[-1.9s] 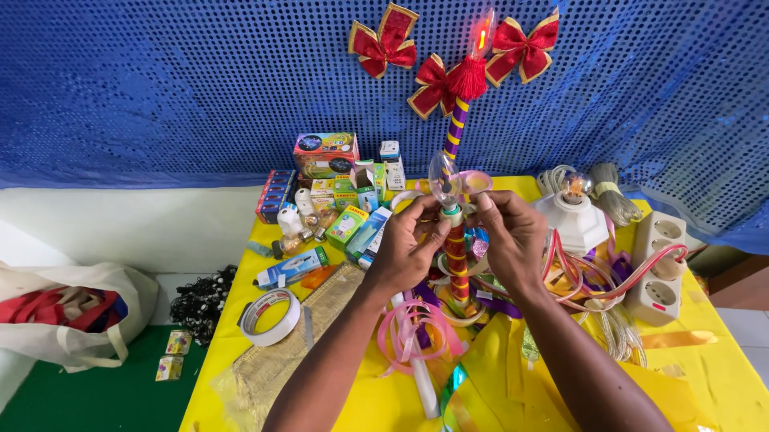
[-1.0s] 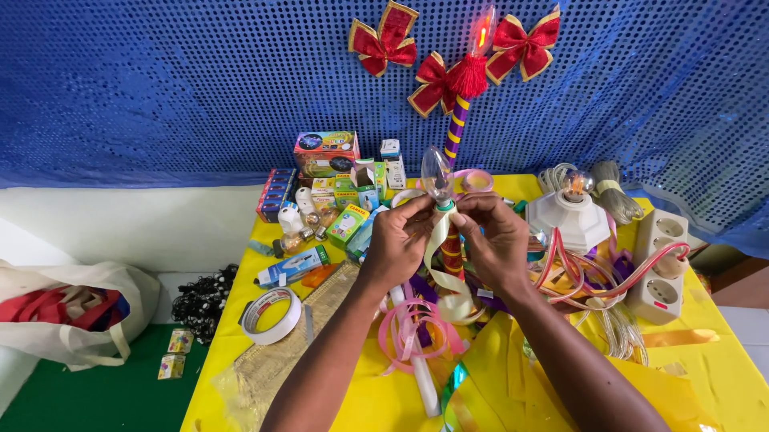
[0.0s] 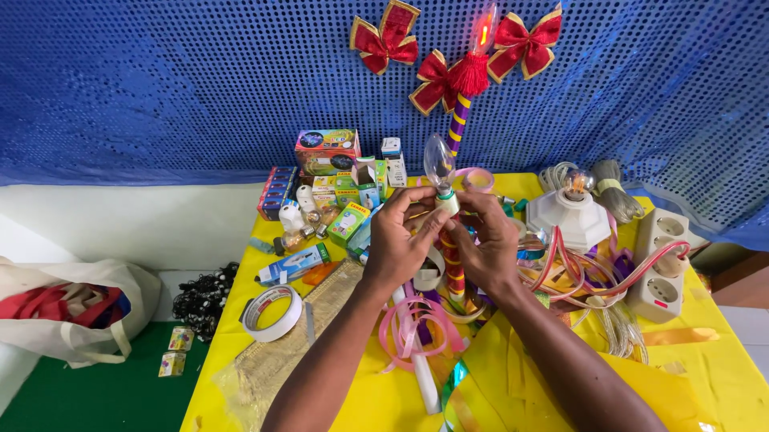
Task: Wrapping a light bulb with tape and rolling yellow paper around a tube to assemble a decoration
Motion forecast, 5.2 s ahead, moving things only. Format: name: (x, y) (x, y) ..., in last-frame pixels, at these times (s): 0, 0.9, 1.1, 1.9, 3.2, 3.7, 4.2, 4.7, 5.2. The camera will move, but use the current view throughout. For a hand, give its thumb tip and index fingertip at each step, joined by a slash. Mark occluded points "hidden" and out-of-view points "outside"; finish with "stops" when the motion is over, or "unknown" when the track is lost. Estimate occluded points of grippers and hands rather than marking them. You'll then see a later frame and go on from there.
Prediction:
pale cream ribbon strip: (441, 214) (443, 222) (449, 223) (455, 229) (440, 218) (433, 213) stops
left hand: (449, 213)/(439, 193) (432, 203)/(432, 212) (447, 212)/(432, 201) (446, 211)/(431, 207) (448, 221)/(432, 205) (441, 211)/(432, 211) (436, 206)/(430, 207) (438, 209)/(430, 207) (443, 211)/(431, 205)
right hand: (448, 216)/(457, 192) (448, 221)/(456, 195) (450, 220)/(460, 193) (463, 210)/(457, 198) (447, 221)/(459, 208) (434, 229)/(455, 204) (440, 226)/(453, 198) (446, 227)/(459, 209) (450, 226)/(457, 211)

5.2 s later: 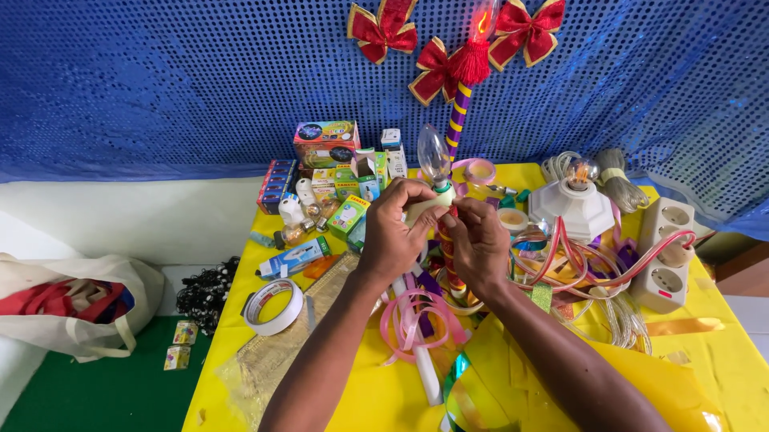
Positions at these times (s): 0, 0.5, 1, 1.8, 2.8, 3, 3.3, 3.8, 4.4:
pale cream ribbon strip: (431, 203) (433, 204) (432, 204) (440, 202) (449, 198) (447, 197) (448, 195) (452, 193) (453, 192)
left hand: (444, 204)/(432, 197) (443, 204)/(432, 197) (441, 203)/(431, 196) (436, 204)/(420, 196) (458, 207)/(443, 189) stops

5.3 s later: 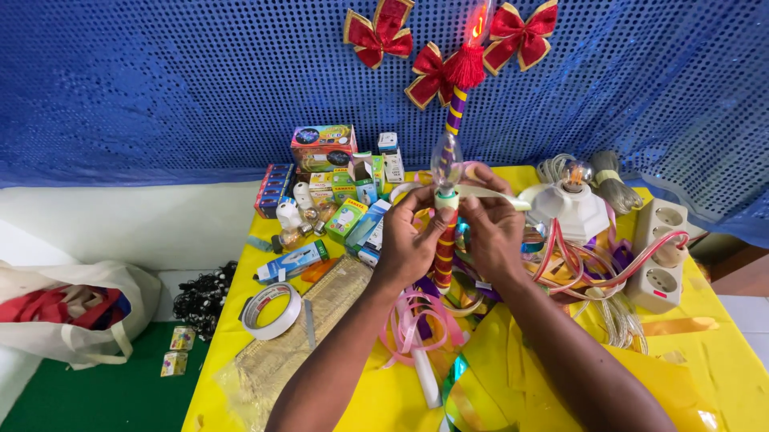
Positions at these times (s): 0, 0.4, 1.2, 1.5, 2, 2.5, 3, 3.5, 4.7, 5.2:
red and yellow striped tube with clear bulb: (446, 216) (443, 213) (445, 213) (444, 214) (445, 215) (443, 215) (444, 215) (444, 215) (433, 210) (427, 218)
pale cream ribbon strip: (478, 193) (498, 218) (420, 208) (412, 208) (410, 206) (419, 196) (425, 194) (443, 197) (445, 183) (431, 205)
left hand: (457, 209)/(450, 193) (453, 208)/(445, 191) (442, 205)/(440, 202) (432, 199)/(436, 208) (436, 195)/(438, 202) (433, 191)/(422, 190) (437, 196)/(391, 189) (440, 202)/(441, 191) (431, 191)/(428, 185) (429, 194)/(425, 191)
right hand: (469, 194)/(473, 170) (458, 209)/(458, 205) (451, 217)/(450, 194) (443, 218)/(455, 195) (441, 220)/(461, 191) (440, 221)/(458, 192) (442, 222)/(459, 193) (444, 221)/(460, 191) (446, 186)/(448, 165) (442, 189)/(438, 176)

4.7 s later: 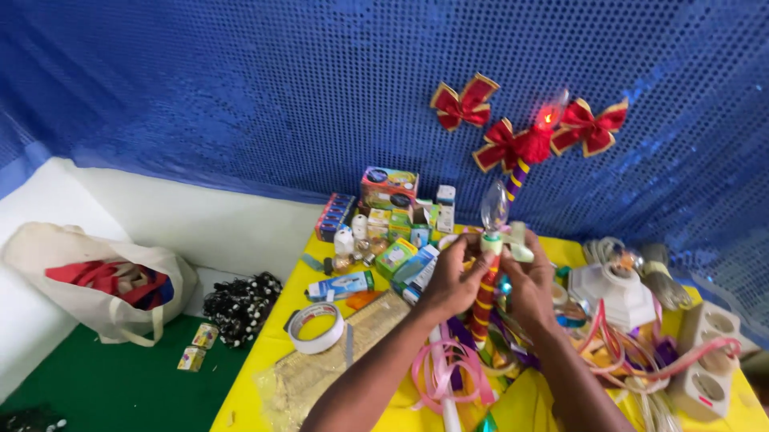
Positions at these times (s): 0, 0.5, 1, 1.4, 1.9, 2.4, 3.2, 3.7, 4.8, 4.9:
pale cream ribbon strip: (505, 245) (490, 262) (493, 263) (484, 273) (472, 272) (472, 267) (478, 251) (486, 249) (477, 244) (478, 245)
left hand: (494, 249)/(490, 243) (492, 251)/(487, 248) (489, 255)/(489, 249) (492, 264)/(494, 253) (486, 270)/(491, 253) (468, 245)/(479, 268) (483, 253)/(491, 249) (479, 251)/(491, 249) (478, 242)/(459, 225) (473, 240)/(453, 220)
right hand: (504, 248)/(508, 229) (502, 250)/(501, 237) (513, 250)/(504, 242) (501, 261)/(504, 241) (492, 264)/(497, 244) (493, 264)/(499, 245) (492, 264)/(493, 247) (483, 260)/(492, 240) (482, 260)/(490, 236) (480, 260)/(488, 234)

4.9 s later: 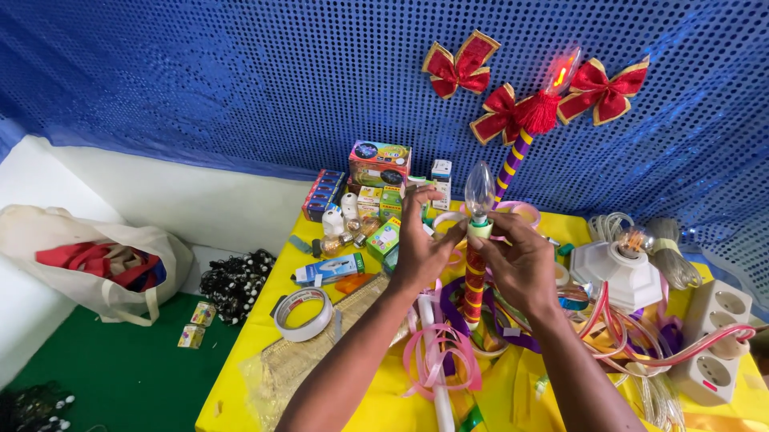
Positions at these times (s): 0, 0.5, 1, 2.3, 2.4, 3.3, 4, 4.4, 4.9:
pale cream ribbon strip: (470, 226) (482, 224) (480, 227) (486, 222) (486, 222) (477, 226) stops
left hand: (464, 220)/(442, 198) (470, 233)/(484, 233) (473, 228)/(485, 220) (471, 230)/(471, 220) (470, 231)/(471, 221) (476, 231)/(475, 217) (486, 241)/(479, 219) (482, 241)/(481, 219) (472, 239)/(482, 219)
right hand: (472, 242)/(482, 213) (477, 237)/(491, 213) (473, 242)/(495, 219) (518, 221)/(514, 220) (517, 221)/(515, 218) (496, 238)/(492, 231) (490, 235)/(488, 232) (480, 238)/(481, 234) (472, 242)/(474, 228)

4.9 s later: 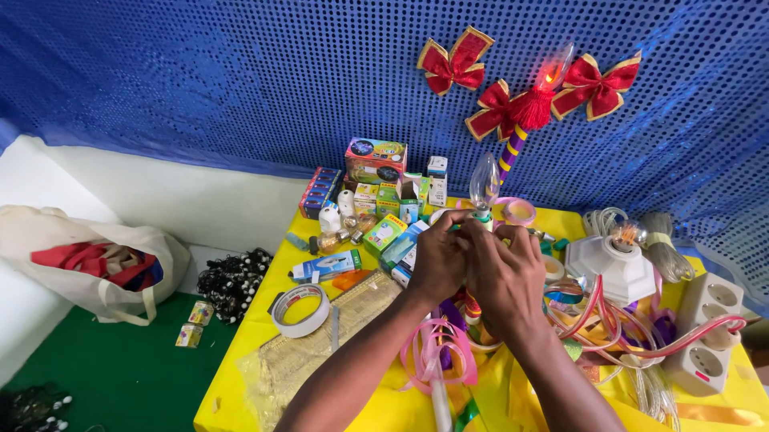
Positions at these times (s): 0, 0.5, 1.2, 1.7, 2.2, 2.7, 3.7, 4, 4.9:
red and yellow striped tube with clear bulb: (478, 238) (476, 241) (483, 246) (498, 205) (504, 137) (488, 140) (480, 143) (482, 141) (484, 155)
pale cream ribbon strip: (476, 223) (474, 224) (483, 228) (502, 182) (511, 115) (492, 121) (482, 128) (484, 125) (487, 135)
left hand: (468, 235)/(479, 215) (486, 240)/(468, 205) (487, 238)/(480, 217) (509, 191)/(501, 163) (518, 120)/(517, 95) (494, 119)/(496, 101) (483, 128)/(479, 113) (489, 132)/(479, 119) (477, 160)/(452, 138)
right hand: (469, 238)/(470, 224) (496, 242)/(481, 220) (472, 275)/(481, 268) (486, 244)/(498, 225) (493, 170)/(501, 155) (482, 172)/(489, 160) (471, 193)/(479, 172) (468, 202)/(481, 178) (470, 232)/(477, 209)

